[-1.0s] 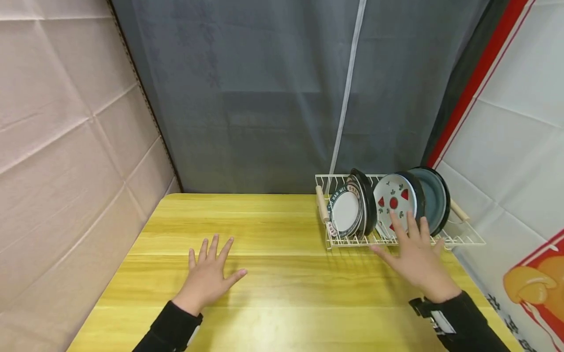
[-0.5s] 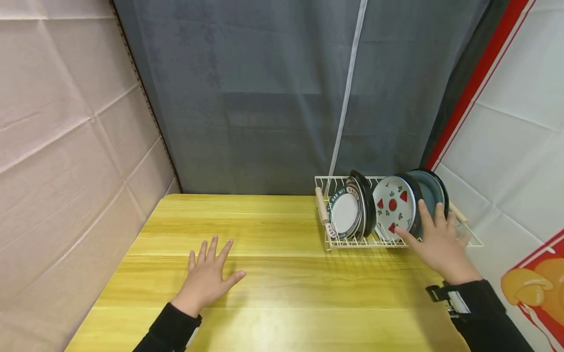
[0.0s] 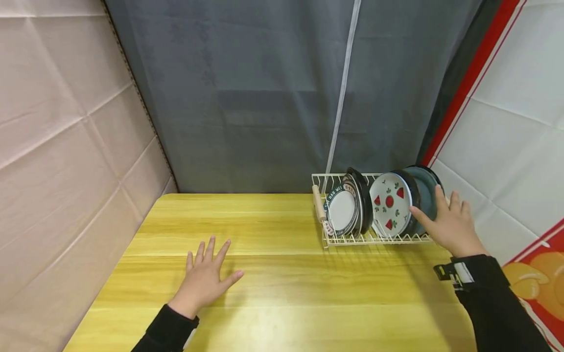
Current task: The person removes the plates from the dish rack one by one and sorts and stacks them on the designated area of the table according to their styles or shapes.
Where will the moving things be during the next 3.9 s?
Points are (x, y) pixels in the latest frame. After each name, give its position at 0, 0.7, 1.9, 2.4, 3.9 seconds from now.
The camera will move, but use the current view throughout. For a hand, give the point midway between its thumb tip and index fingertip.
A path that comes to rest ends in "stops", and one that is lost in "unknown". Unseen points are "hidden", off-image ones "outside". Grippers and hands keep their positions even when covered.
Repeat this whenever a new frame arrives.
cream plate with dark patterned rim: (433, 190) (433, 190) (438, 196) (441, 197) hidden
right hand: (434, 196) (442, 188) (453, 193) (461, 191) unknown

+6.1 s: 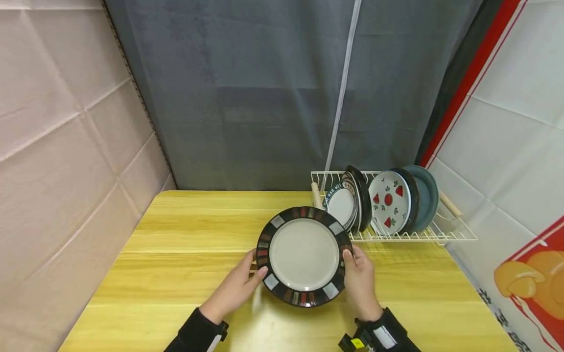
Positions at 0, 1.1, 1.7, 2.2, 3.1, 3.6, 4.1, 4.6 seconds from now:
cream plate with dark patterned rim: (305, 256) (297, 262) (295, 263) (267, 247) (174, 230) (173, 236) stops
left hand: (266, 260) (263, 263) (260, 264) (235, 259) (159, 254) (154, 259) (149, 265) (150, 264)
right hand: (347, 249) (339, 255) (341, 253) (357, 250) (368, 252) (373, 255) stops

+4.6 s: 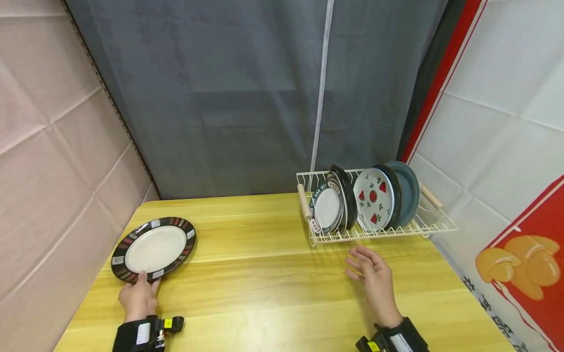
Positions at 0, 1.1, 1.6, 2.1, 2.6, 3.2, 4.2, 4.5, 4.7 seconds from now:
left hand: (132, 280) (133, 283) (129, 281) (154, 269) (185, 272) (202, 277) (221, 282) stops
right hand: (363, 254) (370, 254) (375, 248) (386, 239) (400, 225) (426, 203) (431, 193) (425, 196) (420, 198)

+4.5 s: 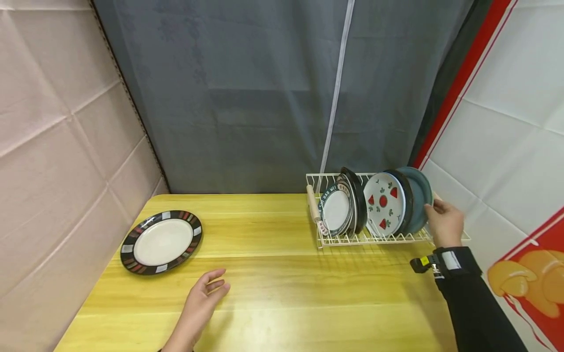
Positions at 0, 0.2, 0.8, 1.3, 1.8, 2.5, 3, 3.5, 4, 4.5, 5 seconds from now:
plain blue-gray plate: (419, 199) (419, 200) (418, 199) (427, 189) (459, 178) (454, 176) (397, 201) (345, 232) (307, 258) (296, 267) (295, 268)
left hand: (228, 279) (229, 279) (231, 281) (231, 281) (232, 280) (239, 278) (250, 271) (259, 271) (262, 272) (262, 275) (260, 277)
right hand: (437, 203) (432, 205) (429, 211) (456, 206) (487, 205) (477, 204) (426, 224) (378, 249) (341, 270) (332, 275) (331, 277)

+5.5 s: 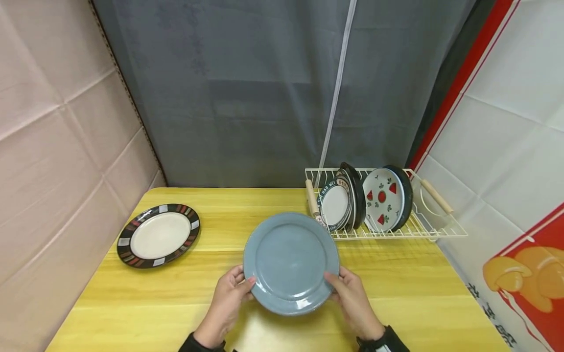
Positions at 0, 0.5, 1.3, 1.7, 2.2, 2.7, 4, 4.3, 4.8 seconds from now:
plain blue-gray plate: (292, 263) (257, 247) (171, 236) (162, 239) stops
left hand: (255, 273) (222, 266) (148, 262) (139, 266) (145, 259) (136, 268) (148, 269) (150, 270) (170, 267)
right hand: (330, 269) (351, 259) (368, 261) (377, 262) stops

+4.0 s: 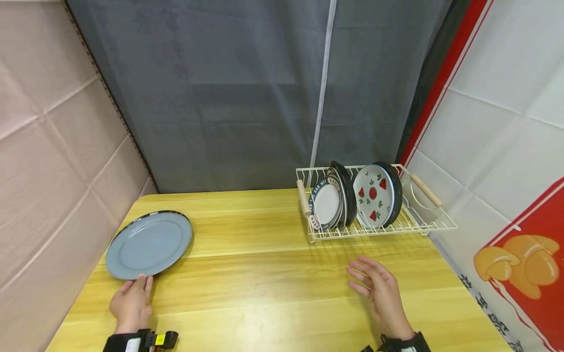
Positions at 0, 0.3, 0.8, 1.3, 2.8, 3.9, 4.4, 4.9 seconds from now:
left hand: (138, 278) (140, 279) (161, 275) (192, 270) (233, 279) (230, 280) stops
right hand: (365, 263) (364, 263) (366, 260) (370, 251) (386, 223) (418, 194) (408, 195) (406, 211)

